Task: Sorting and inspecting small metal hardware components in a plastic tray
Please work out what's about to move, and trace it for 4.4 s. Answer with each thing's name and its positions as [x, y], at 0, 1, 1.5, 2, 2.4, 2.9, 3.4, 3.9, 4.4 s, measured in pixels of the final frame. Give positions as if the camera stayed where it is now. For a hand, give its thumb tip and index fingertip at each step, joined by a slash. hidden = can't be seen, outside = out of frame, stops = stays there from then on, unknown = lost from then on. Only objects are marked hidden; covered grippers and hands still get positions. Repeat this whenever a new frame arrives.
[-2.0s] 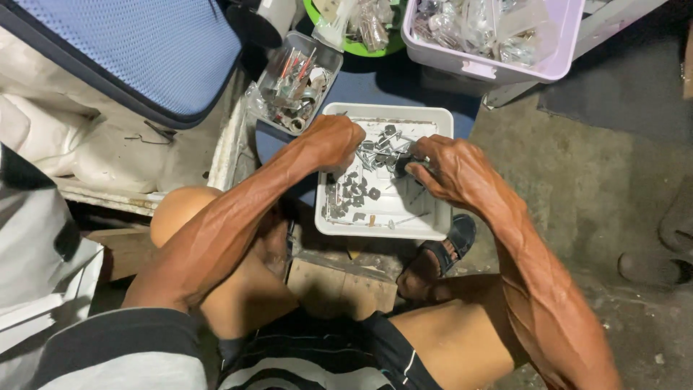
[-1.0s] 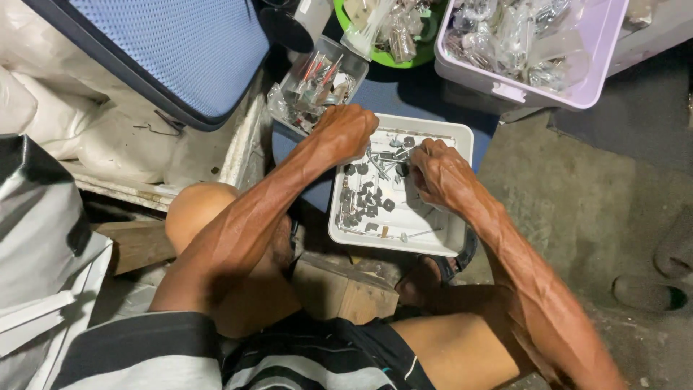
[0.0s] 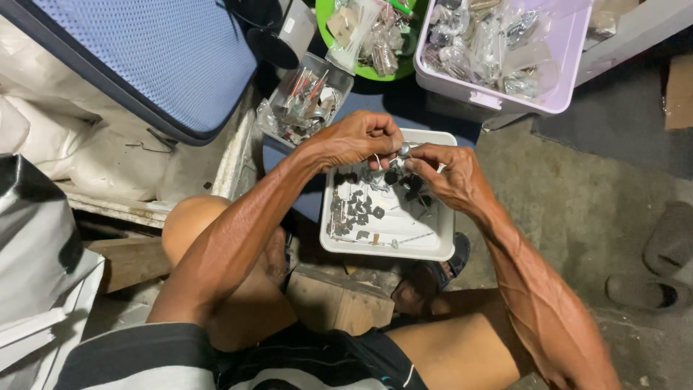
left hand: [401, 146]/[401, 146] [403, 154]/[401, 152] [398, 153]/[393, 154] [374, 153]/[366, 158] [362, 145]/[359, 154] [378, 173]/[381, 175] [375, 171]/[370, 172] [387, 188]/[382, 182] [410, 176]/[412, 173]
right hand: [413, 162]/[404, 160] [414, 161]/[415, 152] [406, 167]/[415, 162] [420, 169]/[420, 162] [429, 178]/[428, 168] [425, 186]/[420, 175] [425, 193]/[418, 181] [425, 199]/[415, 181] [418, 175]/[427, 181]

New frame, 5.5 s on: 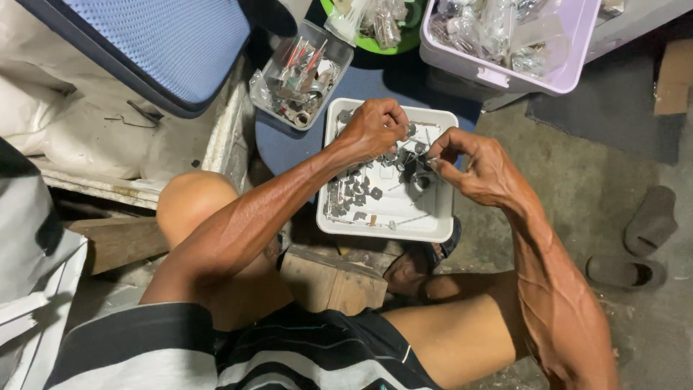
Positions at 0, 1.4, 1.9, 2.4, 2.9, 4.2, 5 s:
silver roofing nail: [431, 163] [420, 145] hidden hidden hidden hidden hidden
left hand: [402, 132]/[407, 125] [413, 146]/[421, 144] [403, 135]/[402, 139] [399, 165]/[396, 174] [409, 178]/[405, 178] [403, 143]/[407, 140] [402, 141]/[410, 140]
right hand: [437, 166]/[434, 156] [427, 153]/[423, 144] [434, 145]/[432, 136] [420, 164]/[417, 156] [441, 152]/[445, 141] [432, 160]/[432, 147] [431, 148]/[437, 126]

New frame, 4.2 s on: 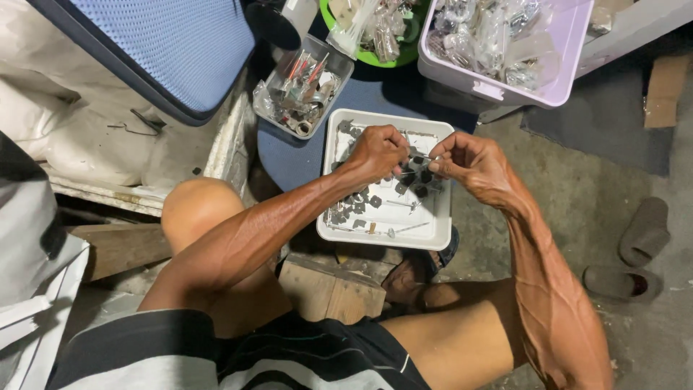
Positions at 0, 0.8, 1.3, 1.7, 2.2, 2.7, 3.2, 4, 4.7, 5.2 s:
left hand: [402, 153]/[406, 150] [401, 151]/[410, 150] [392, 134]/[397, 137] [386, 173]/[379, 171] [385, 171]/[378, 163] [396, 148]/[397, 149] [405, 152]/[404, 151] [405, 139]/[406, 141] [385, 139]/[376, 149] [394, 162]/[398, 169]
right hand: [431, 169]/[430, 157] [429, 158]/[435, 136] [401, 184]/[404, 174] [431, 168]/[426, 159] [439, 164]/[436, 155] [429, 167]/[427, 158] [426, 166]/[423, 156] [434, 153]/[430, 138] [407, 168]/[407, 163] [439, 163]/[435, 158]

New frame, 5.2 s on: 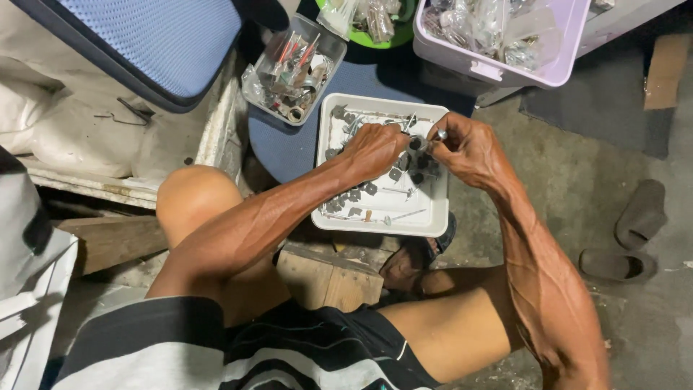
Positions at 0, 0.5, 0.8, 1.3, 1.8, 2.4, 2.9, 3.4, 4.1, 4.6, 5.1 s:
silver roofing nail: [441, 135] [436, 130] [434, 129] [414, 134] [411, 133] [410, 132] [409, 126] hidden hidden hidden hidden
left hand: [389, 147]/[393, 155] [403, 139]/[409, 131] [399, 139]/[405, 128] [401, 141]/[403, 134] [396, 135]/[396, 130] [398, 135]/[398, 131] [401, 129]/[407, 122] [399, 167]/[400, 171] [392, 170]/[393, 173] [404, 139]/[402, 141] [408, 142]/[406, 146]
right hand: [434, 147]/[431, 142] [433, 139]/[429, 132] [431, 138]/[427, 129] [422, 143]/[420, 135] [420, 138]/[416, 132] [419, 139]/[415, 131] [416, 131]/[404, 101] [436, 171]/[429, 165] [432, 151]/[434, 145] [422, 157]/[423, 160] [419, 151]/[419, 150]

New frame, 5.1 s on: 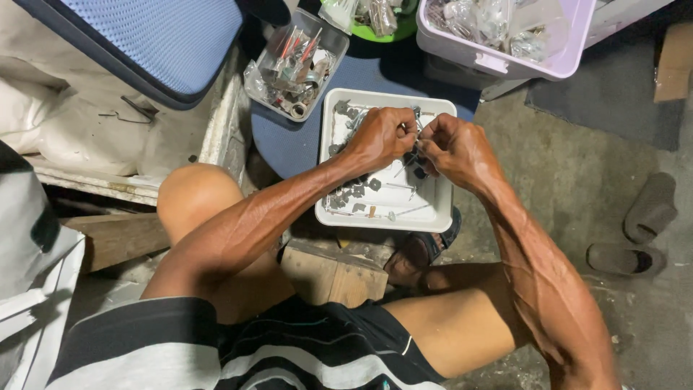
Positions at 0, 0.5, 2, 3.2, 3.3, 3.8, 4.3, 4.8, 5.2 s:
silver roofing nail: [419, 141] [425, 128] hidden hidden hidden hidden hidden hidden hidden
silver roofing nail: hidden hidden [426, 149] [418, 133] hidden hidden hidden hidden hidden
silver roofing nail: hidden hidden hidden hidden hidden hidden [417, 150] [427, 138] [420, 132]
left hand: [412, 137]/[410, 141] [416, 129]/[414, 131] [411, 145]/[415, 139] [411, 134]/[413, 135] [404, 118]/[405, 121] [379, 147]/[378, 148] [405, 137]/[407, 139] [411, 136]/[415, 140] [414, 130]/[419, 126]
right hand: [422, 146]/[423, 145] [427, 132]/[435, 123] [439, 161]/[443, 162] [423, 137]/[426, 130] [425, 134]/[432, 114] [420, 186]/[412, 171] [425, 161]/[428, 158] [418, 148]/[423, 138] [419, 152]/[423, 123]

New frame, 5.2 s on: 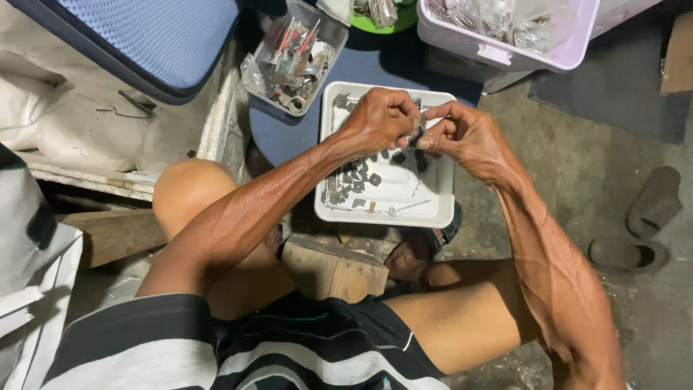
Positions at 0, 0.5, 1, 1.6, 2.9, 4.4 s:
silver roofing nail: hidden hidden hidden [449, 121] [434, 136] hidden
left hand: [413, 124]/[419, 119] [401, 107]/[406, 111] [403, 151]/[411, 154] [410, 157]/[413, 156] [427, 134]/[425, 135] [406, 148]/[407, 148]
right hand: [419, 146]/[423, 117] [436, 136]/[435, 123] [433, 138]/[436, 126] [447, 133]/[453, 120] [437, 155]/[436, 130] [442, 131]/[439, 127]

